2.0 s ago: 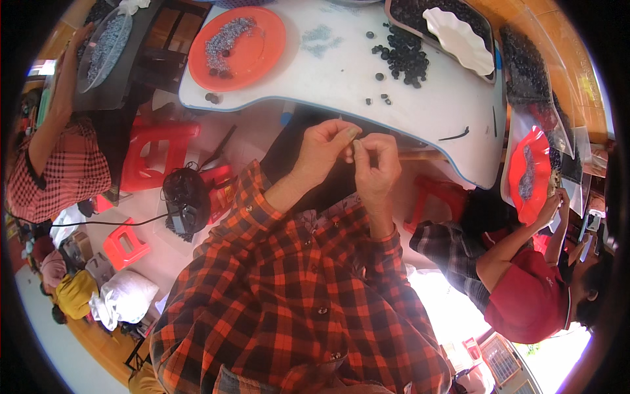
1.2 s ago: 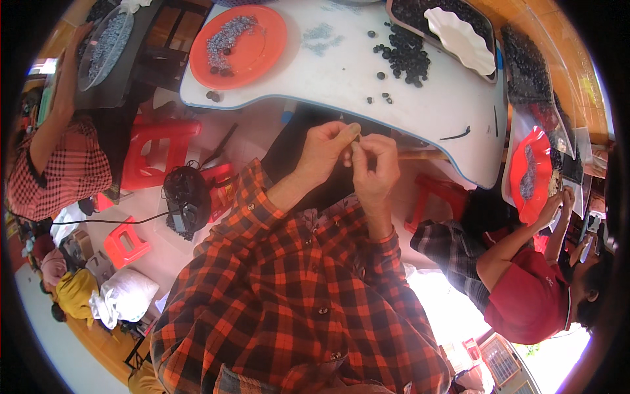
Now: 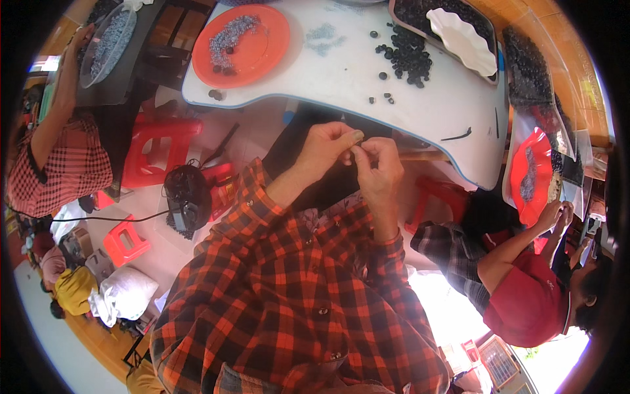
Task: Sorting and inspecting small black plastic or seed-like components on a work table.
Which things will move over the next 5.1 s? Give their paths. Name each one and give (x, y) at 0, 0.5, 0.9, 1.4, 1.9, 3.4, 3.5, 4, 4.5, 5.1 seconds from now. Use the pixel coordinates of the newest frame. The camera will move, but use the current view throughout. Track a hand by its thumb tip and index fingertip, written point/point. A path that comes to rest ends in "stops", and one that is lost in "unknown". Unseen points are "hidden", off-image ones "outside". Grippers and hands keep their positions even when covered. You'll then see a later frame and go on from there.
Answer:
round black plastic cap: (359, 142) (358, 142) (363, 145) (360, 141) (355, 142) (355, 167) (355, 168) (365, 151) (354, 131) hidden
small black plastic insert: hidden hidden hidden hidden hidden hidden hidden hidden (384, 140) (389, 118)
left hand: (358, 132)/(359, 138) (358, 130)/(360, 138) (362, 133)/(367, 141) (359, 131)/(364, 137) (357, 130)/(360, 136) (360, 155)/(362, 160) (360, 155)/(362, 161) (362, 137)/(369, 145) (350, 124)/(360, 128) (371, 96)/(373, 90)
right hand: (358, 146)/(368, 146) (357, 149)/(366, 149) (361, 151)/(373, 151) (358, 147)/(367, 144) (356, 148)/(364, 147) (354, 167)/(363, 169) (354, 167)/(363, 170) (371, 159)/(374, 157) (388, 143)/(385, 135) (392, 124)/(390, 115)

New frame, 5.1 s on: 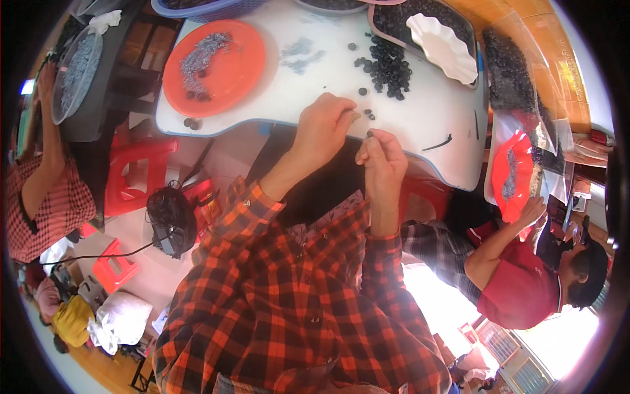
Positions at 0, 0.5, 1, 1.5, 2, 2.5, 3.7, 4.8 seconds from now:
small black plastic insert: (370, 134) (372, 130) (357, 143) (357, 143) (363, 144) (360, 146) (367, 144) (374, 135)
left hand: (351, 113)/(353, 106) (350, 105)/(352, 99) (354, 136)/(356, 137) (350, 137)/(356, 142) (353, 138)/(359, 147) (352, 139)/(359, 149) (352, 131)/(353, 135) (366, 93)/(367, 83)
right hand: (373, 141)/(371, 131) (376, 136)/(374, 128) (360, 146)/(362, 137) (363, 148)/(363, 138) (363, 149)/(366, 147) (358, 154)/(365, 145) (367, 149)/(370, 142) (376, 139)/(380, 135)

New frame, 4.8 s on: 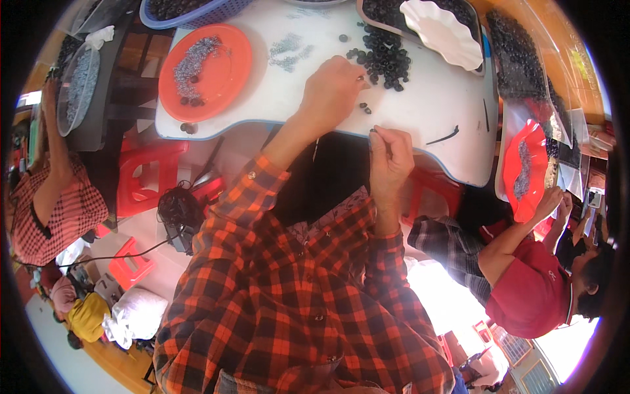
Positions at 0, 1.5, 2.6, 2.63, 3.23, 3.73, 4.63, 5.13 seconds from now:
round black plastic cap: (360, 79) (335, 134) (312, 131) (312, 132) (318, 134) stops
small black plastic insert: (373, 130) (359, 138) hidden hidden hidden hidden hidden hidden
left hand: (363, 86)/(364, 76) (328, 130)/(342, 122) (306, 123)/(314, 110) (307, 125)/(316, 112) (313, 128)/(322, 115) (314, 127)/(322, 116) unknown
right hand: (376, 135)/(379, 130) (361, 142)/(361, 135) (324, 79)/(310, 67) (326, 80)/(313, 69) (329, 83)/(315, 74) (334, 81)/(322, 73) (336, 86)/(330, 79) (328, 87)/(327, 84)

